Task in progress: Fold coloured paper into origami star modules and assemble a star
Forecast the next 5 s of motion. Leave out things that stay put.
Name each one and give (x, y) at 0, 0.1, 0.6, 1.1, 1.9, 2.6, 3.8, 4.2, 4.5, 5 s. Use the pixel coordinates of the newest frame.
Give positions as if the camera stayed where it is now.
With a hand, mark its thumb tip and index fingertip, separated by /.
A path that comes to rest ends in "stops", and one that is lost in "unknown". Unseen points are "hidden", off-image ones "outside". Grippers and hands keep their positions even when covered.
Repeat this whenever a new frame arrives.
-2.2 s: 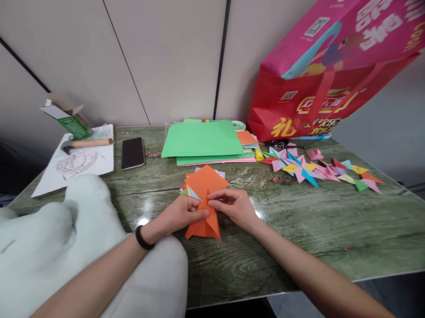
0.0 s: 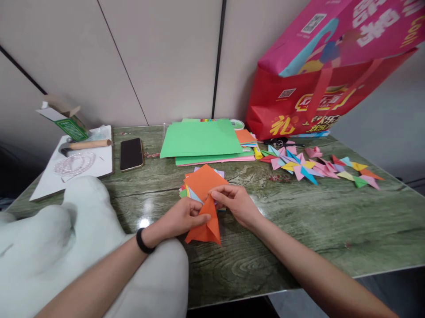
folded orange origami paper: (207, 224) (207, 225) (206, 225) (205, 219) (207, 226) (203, 221) (205, 222) (205, 221) (207, 215) (206, 212)
left hand: (212, 218)/(193, 219) (213, 219)/(196, 222) (213, 218)/(196, 223) (210, 210)/(191, 215) (209, 198)/(197, 214) (203, 192)/(197, 210) (205, 198)/(197, 212) (206, 197)/(197, 210) (210, 207)/(199, 217) (209, 205)/(198, 217)
right hand: (213, 193)/(210, 197) (214, 191)/(210, 197) (212, 194)/(212, 198) (209, 200)/(209, 203) (206, 206)/(210, 200) (204, 216)/(205, 207) (205, 211)/(206, 204) (204, 213)/(207, 205) (207, 205)/(214, 199) (207, 207)/(209, 199)

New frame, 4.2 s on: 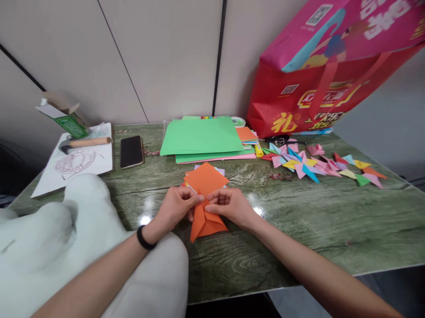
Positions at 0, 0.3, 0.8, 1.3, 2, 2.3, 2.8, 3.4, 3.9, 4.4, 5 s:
folded orange origami paper: (205, 219) (207, 213) (206, 210) (206, 207) (206, 208) (206, 209) (211, 212) (212, 217) (211, 217) (210, 217) (206, 214)
left hand: (206, 195)/(197, 208) (210, 205)/(198, 214) (209, 203)/(198, 214) (207, 200)/(192, 212) (207, 200)/(191, 210) (207, 201)/(190, 208) (210, 207)/(194, 213) (211, 211)/(194, 216) (214, 208)/(195, 215) (212, 208)/(192, 214) (209, 204)/(190, 210)
right hand: (204, 210)/(207, 202) (207, 203)/(214, 197) (207, 204)/(209, 197) (207, 203)/(212, 193) (207, 206)/(210, 191) (207, 207)/(211, 194) (215, 190)/(215, 189) (221, 183)/(223, 191) (212, 197)/(215, 193) (215, 189)/(213, 191) (209, 195)/(211, 193)

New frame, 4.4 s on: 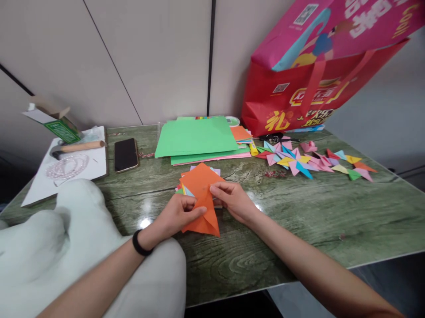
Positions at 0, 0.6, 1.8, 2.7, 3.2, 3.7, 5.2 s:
folded orange origami paper: (205, 219) (202, 215) (200, 209) (203, 220) (211, 217) (216, 218) (216, 222)
left hand: (208, 209)/(188, 216) (205, 205)/(185, 212) (200, 197)/(195, 202) (198, 202)/(192, 200) (195, 203)/(197, 201) (196, 204)/(199, 206) (198, 216)/(197, 216)
right hand: (210, 190)/(208, 192) (205, 197)/(206, 194) (205, 207)/(201, 201) (197, 218)/(200, 208) (206, 217)/(205, 209) (210, 221)/(207, 210) (211, 226)/(207, 218)

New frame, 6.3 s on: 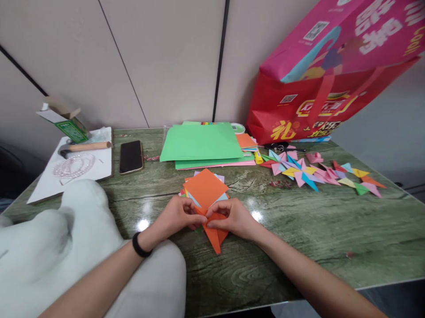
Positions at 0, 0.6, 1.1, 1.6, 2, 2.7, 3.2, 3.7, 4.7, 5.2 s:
folded orange origami paper: (215, 231) (215, 229) (214, 225) (207, 220) (203, 217) (200, 217) (200, 219) (201, 221) (201, 227) (203, 228)
left hand: (209, 221)/(202, 219) (209, 211)/(200, 217) (202, 195)/(200, 213) (204, 200)/(199, 208) (207, 206)/(200, 214) (201, 203)/(195, 212) (202, 204)/(198, 209) (202, 202)/(195, 211) (203, 202)/(196, 212) (205, 203)/(203, 211)
right hand: (206, 226)/(206, 220) (207, 226)/(207, 218) (207, 224)/(206, 215) (207, 224)/(206, 213) (207, 211)/(208, 210) (205, 212)/(206, 216) (203, 213)/(207, 219) (204, 216)/(210, 220) (201, 216)/(209, 225) (203, 214)/(209, 219)

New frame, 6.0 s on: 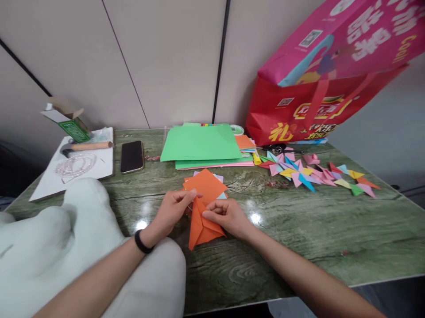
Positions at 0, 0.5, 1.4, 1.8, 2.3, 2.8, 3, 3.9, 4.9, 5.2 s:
folded orange origami paper: (202, 226) (201, 224) (204, 226) (202, 230) (202, 227) (210, 224) (213, 226) (220, 232) (205, 235) (203, 238)
left hand: (197, 193)/(198, 207) (198, 199)/(187, 214) (197, 200)/(205, 202) (198, 202)/(205, 207) (200, 199)/(199, 211) (204, 202)/(201, 202) (204, 203)/(203, 195) (203, 207)/(200, 206) (205, 207)/(204, 205) (207, 208)/(204, 207)
right hand: (202, 214)/(207, 218) (204, 211)/(209, 214) (205, 210)/(211, 219) (201, 213)/(207, 218) (205, 209)/(209, 217) (208, 202)/(212, 215) (207, 205)/(205, 215) (209, 210)/(210, 223) (206, 207)/(206, 211) (205, 212)/(207, 209)

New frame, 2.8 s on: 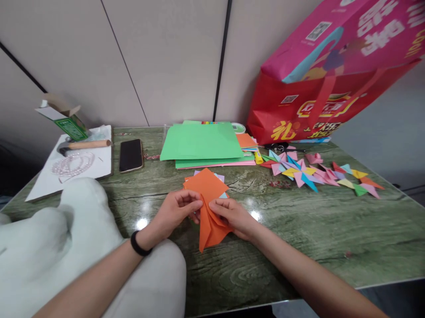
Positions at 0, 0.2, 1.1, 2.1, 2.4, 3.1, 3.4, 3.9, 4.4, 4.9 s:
folded orange origami paper: (211, 226) (214, 229) (222, 235) (206, 237) (205, 240) (208, 232) (207, 231) stops
left hand: (205, 204)/(202, 204) (206, 205)/(204, 196) (204, 208)/(201, 208) (206, 209)/(205, 206) (208, 210)/(205, 208) (212, 221)/(209, 203) (212, 222)/(209, 201) (212, 225)/(209, 204) (211, 225)/(208, 207) (209, 224)/(206, 212)
right hand: (209, 203)/(213, 217) (209, 206)/(206, 217) (210, 212)/(212, 225) (207, 208)/(207, 212) (206, 213)/(208, 210) (207, 208)/(211, 201) (208, 207)/(212, 203) (208, 207)/(213, 199) (210, 207)/(211, 202) (209, 205)/(211, 207)

